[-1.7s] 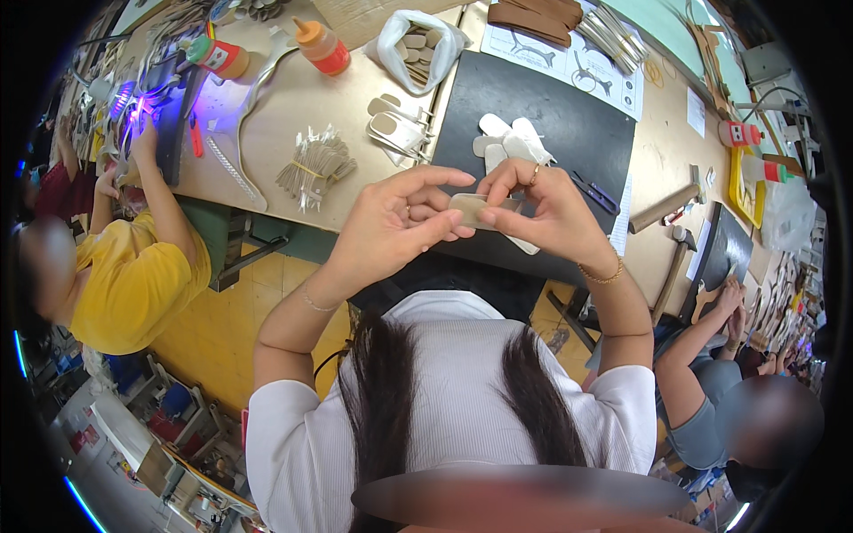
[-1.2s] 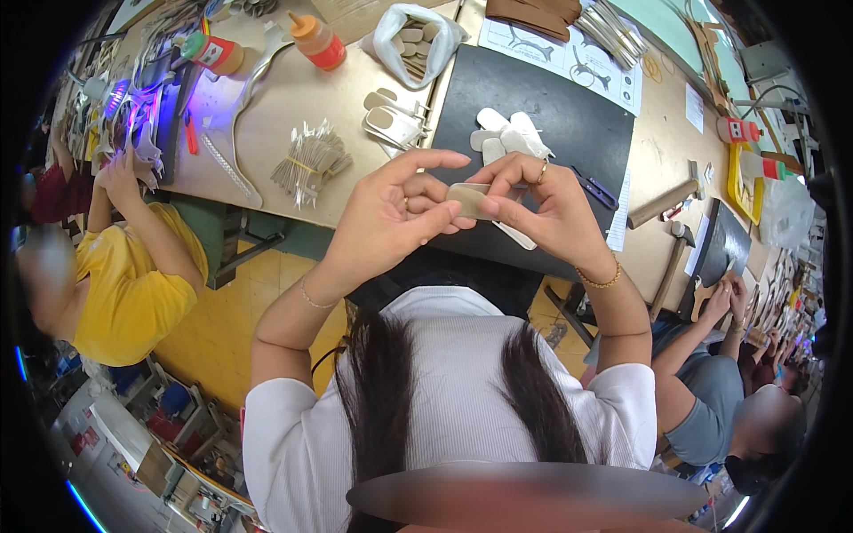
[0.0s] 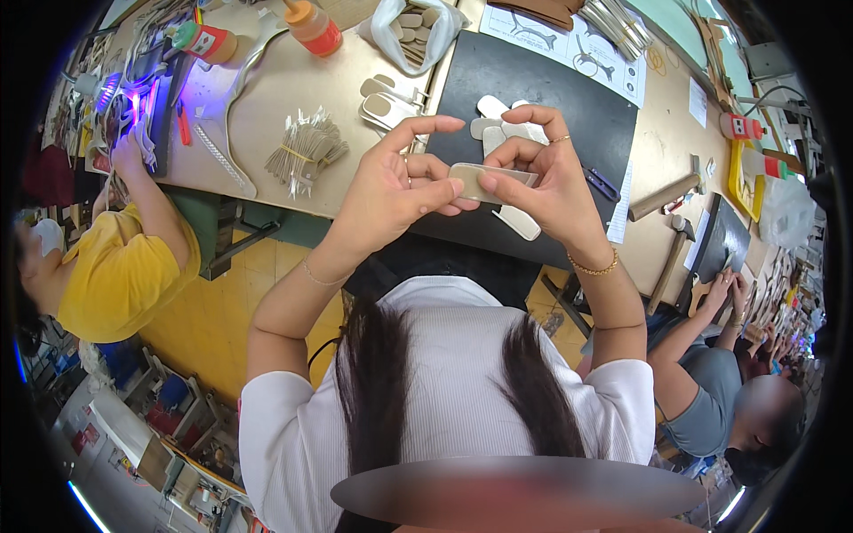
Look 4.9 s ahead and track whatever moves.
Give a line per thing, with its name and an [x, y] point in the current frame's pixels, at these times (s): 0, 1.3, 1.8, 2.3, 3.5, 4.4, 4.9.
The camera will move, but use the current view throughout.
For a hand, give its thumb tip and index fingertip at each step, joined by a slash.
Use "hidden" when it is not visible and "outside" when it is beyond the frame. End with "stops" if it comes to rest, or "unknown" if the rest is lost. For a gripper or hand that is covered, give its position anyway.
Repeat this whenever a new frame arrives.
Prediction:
beige pronged leather tab: [498, 184] [401, 90] stops
tan oval pad: [469, 181] [383, 81] stops
beige pronged leather tab: [517, 221] [517, 221] [517, 221] [517, 221] [501, 185] [500, 201] [496, 205]
tan oval pad: hidden hidden hidden hidden [561, 182] [488, 183] [487, 187]
left hand: [459, 183]/[457, 127] [502, 191]/[501, 154] [488, 194]/[489, 176] [510, 211]/[517, 170] [507, 183]/[512, 168] [473, 199]/[498, 157] [480, 192]/[497, 165]
right hand: [483, 178]/[501, 120] outside outside outside [577, 197]/[567, 193] [511, 191]/[510, 186] [509, 195]/[512, 190]

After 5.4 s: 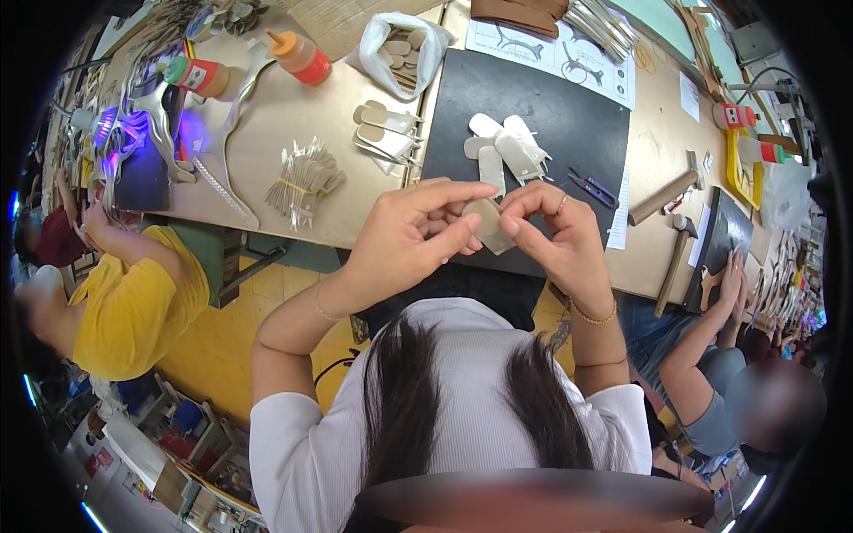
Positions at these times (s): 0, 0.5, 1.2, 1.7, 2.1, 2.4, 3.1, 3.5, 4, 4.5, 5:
beige pronged leather tab: [493, 233] [489, 230] [487, 224] [492, 219] [493, 223] [496, 220] [497, 214] [497, 217] [398, 136] [391, 132] [391, 132]
tan oval pad: [481, 217] [477, 210] [474, 205] [477, 203] [479, 207] [483, 204] [486, 200] [487, 203] [375, 122] stops
left hand: [475, 223]/[490, 188] [471, 216]/[476, 163] [466, 211]/[463, 152] [469, 207]/[475, 158] [474, 210]/[487, 180] [479, 211]/[489, 175] [460, 184]/[474, 166] [475, 206]/[468, 204] [387, 138]/[377, 127] [502, 222]/[501, 186] [507, 216]/[507, 197]
right hand: [506, 224]/[516, 215] [490, 226]/[524, 183] [485, 215]/[520, 175] [492, 212]/[512, 165] [492, 211]/[511, 163] [496, 212]/[517, 164] [497, 205]/[520, 154] [495, 208]/[520, 158] [497, 175]/[522, 125] outside outside

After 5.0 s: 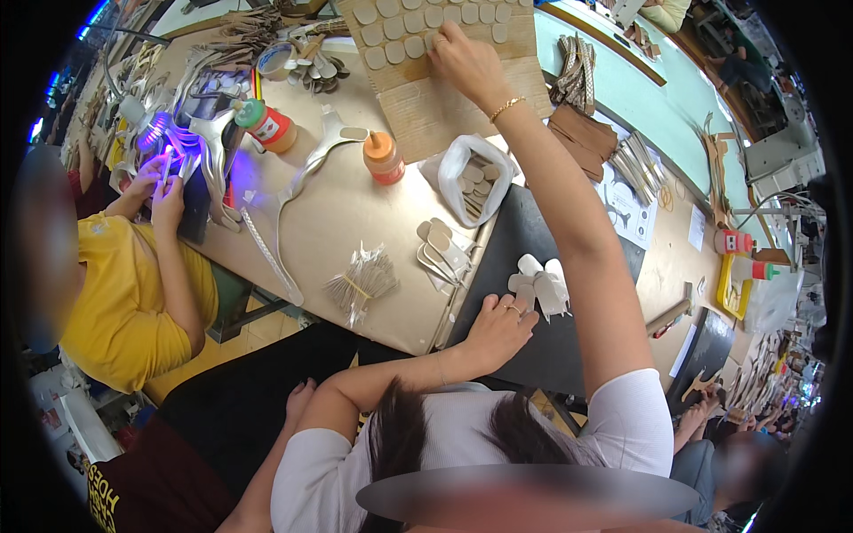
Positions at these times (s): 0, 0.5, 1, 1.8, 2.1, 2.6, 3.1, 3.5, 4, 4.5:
beige pronged leather tab: [525, 297] [525, 297] [525, 312] [505, 310] [467, 274] [506, 292] [516, 338] [527, 328] [536, 346] [536, 352]
tan oval pad: hidden hidden hidden [442, 61] [493, 164] [526, 281] [526, 332] [544, 329] [522, 327] [522, 331]
left hand: [527, 335]/[530, 320] [514, 303]/[514, 277] [523, 301]/[522, 287] [516, 294]/[520, 286] [466, 254]/[471, 240] [520, 301]/[511, 258] [511, 349]/[527, 315] [508, 326]/[522, 287] [509, 341]/[518, 300] [509, 348]/[521, 307]
right hand: [430, 54]/[442, 48] [437, 42]/[444, 46] [464, 67]/[467, 67] [433, 67]/[442, 66] [487, 167]/[490, 165] [531, 298]/[552, 304] [556, 338]/[552, 320] [556, 336]/[553, 333] [538, 338]/[541, 333] [535, 339]/[541, 334]

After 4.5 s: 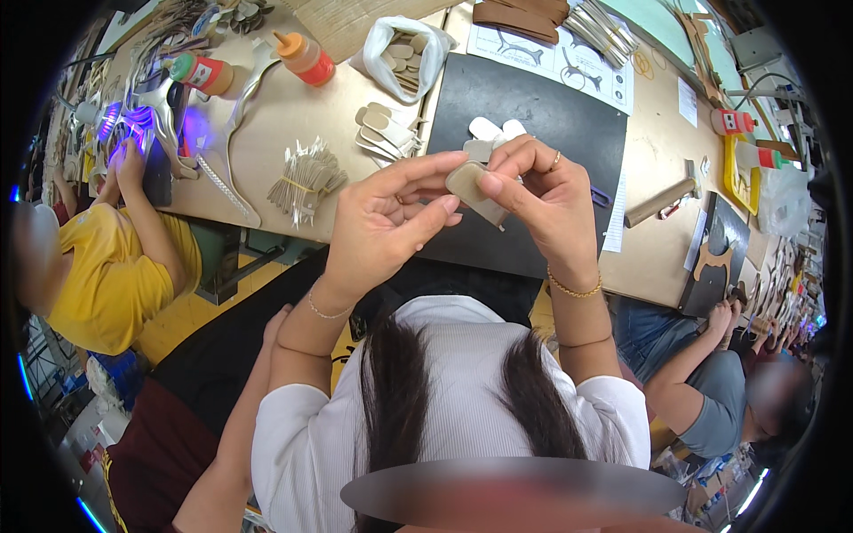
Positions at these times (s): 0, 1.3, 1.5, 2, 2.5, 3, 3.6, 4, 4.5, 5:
beige pronged leather tab: [482, 200] [476, 205] [478, 201] [474, 200] [419, 152] [390, 141] stops
tan oval pad: [467, 183] [460, 185] [458, 179] [456, 178] [397, 136] [373, 131] stops
beige pronged leather tab: hidden hidden hidden hidden hidden hidden hidden hidden [490, 133] [492, 183]
tan oval pad: hidden hidden hidden hidden hidden hidden hidden outside [560, 112] [520, 187]
left hand: [451, 203]/[457, 153] [446, 195]/[440, 149] [440, 185]/[423, 135] [444, 181]/[422, 129] [402, 148]/[392, 118] [460, 181]/[458, 153] [493, 186]/[483, 148] [506, 171]/[505, 144] [516, 165]/[513, 138] [492, 162]/[478, 131]
right hand: [479, 184]/[491, 183] [473, 185]/[489, 184] [490, 173]/[496, 165] [467, 178]/[471, 170] [447, 122]/[456, 111] outside outside outside [573, 114]/[564, 112] [537, 188]/[535, 189]

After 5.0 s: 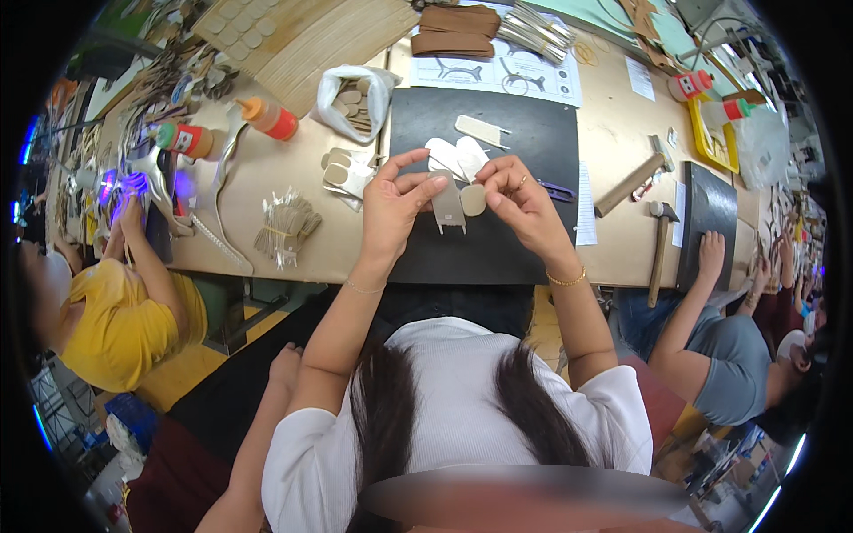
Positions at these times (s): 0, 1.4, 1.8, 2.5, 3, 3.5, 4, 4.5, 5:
beige pronged leather tab: [448, 201] [434, 236] [434, 234] [429, 225] [434, 229] [426, 225] [394, 196] [348, 170] hidden
tan oval pad: [472, 200] [428, 216] [428, 213] [423, 207] [426, 209] [418, 203] [377, 177] [337, 158] hidden
beige pronged leather tab: hidden hidden hidden hidden hidden hidden [395, 231] [432, 168] [330, 168]
left hand: [443, 182]/[429, 156] [423, 224]/[419, 192] [420, 217]/[411, 179] [416, 211]/[387, 160] [419, 213]/[386, 159] [411, 205]/[366, 156] [363, 179]/[336, 149] [339, 161]/[327, 145] [324, 168]/[330, 154]
right hand: [488, 196]/[488, 199] [450, 215]/[455, 213] [448, 209]/[456, 197] [438, 218]/[444, 200] [438, 216]/[442, 208] [429, 211]/[435, 196] [409, 239]/[409, 221] [442, 179]/[440, 164] [325, 98]/[313, 85]

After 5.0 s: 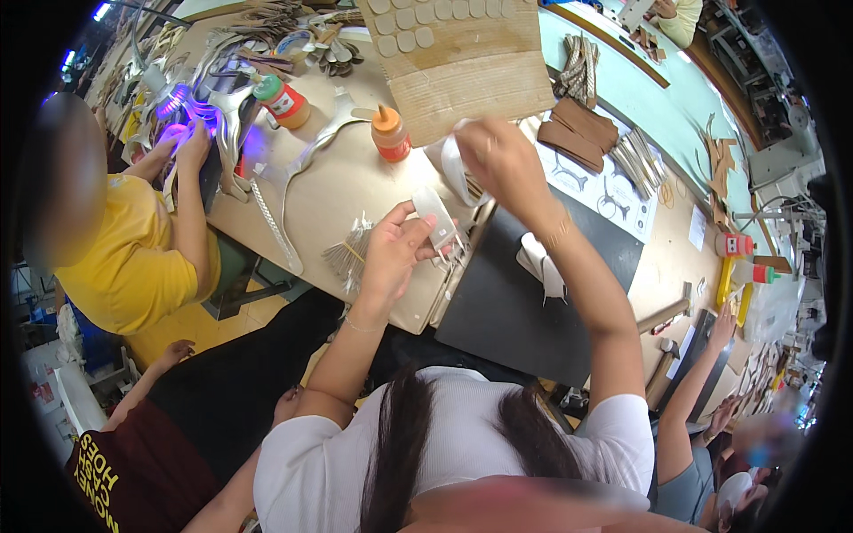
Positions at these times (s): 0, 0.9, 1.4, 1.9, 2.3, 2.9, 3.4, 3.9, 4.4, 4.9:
beige pronged leather tab: [435, 217] [447, 221] [477, 260] [502, 287] [500, 286] [509, 293] [515, 302] [508, 304] [446, 230] [446, 234]
tan oval pad: [425, 37] [442, 47] [472, 248] [503, 273] [501, 273] [507, 280] [512, 287] [502, 284] [436, 217] [439, 221]
left hand: [431, 216]/[438, 203] [443, 222]/[444, 206] [467, 258]/[464, 218] [492, 287]/[492, 242] [490, 272]/[495, 244] [497, 279]/[502, 258] [502, 287]/[507, 269] [495, 289]/[500, 276] [440, 228]/[429, 205] [509, 306]/[517, 285]
right hand: [461, 150]/[457, 131] [441, 43]/[448, 42] [495, 251]/[491, 250] [514, 276]/[517, 272] [511, 278]/[517, 273] [525, 278]/[535, 260] [521, 282]/[520, 273] [505, 286]/[512, 279] [465, 135]/[476, 125] [411, 48]/[416, 41]

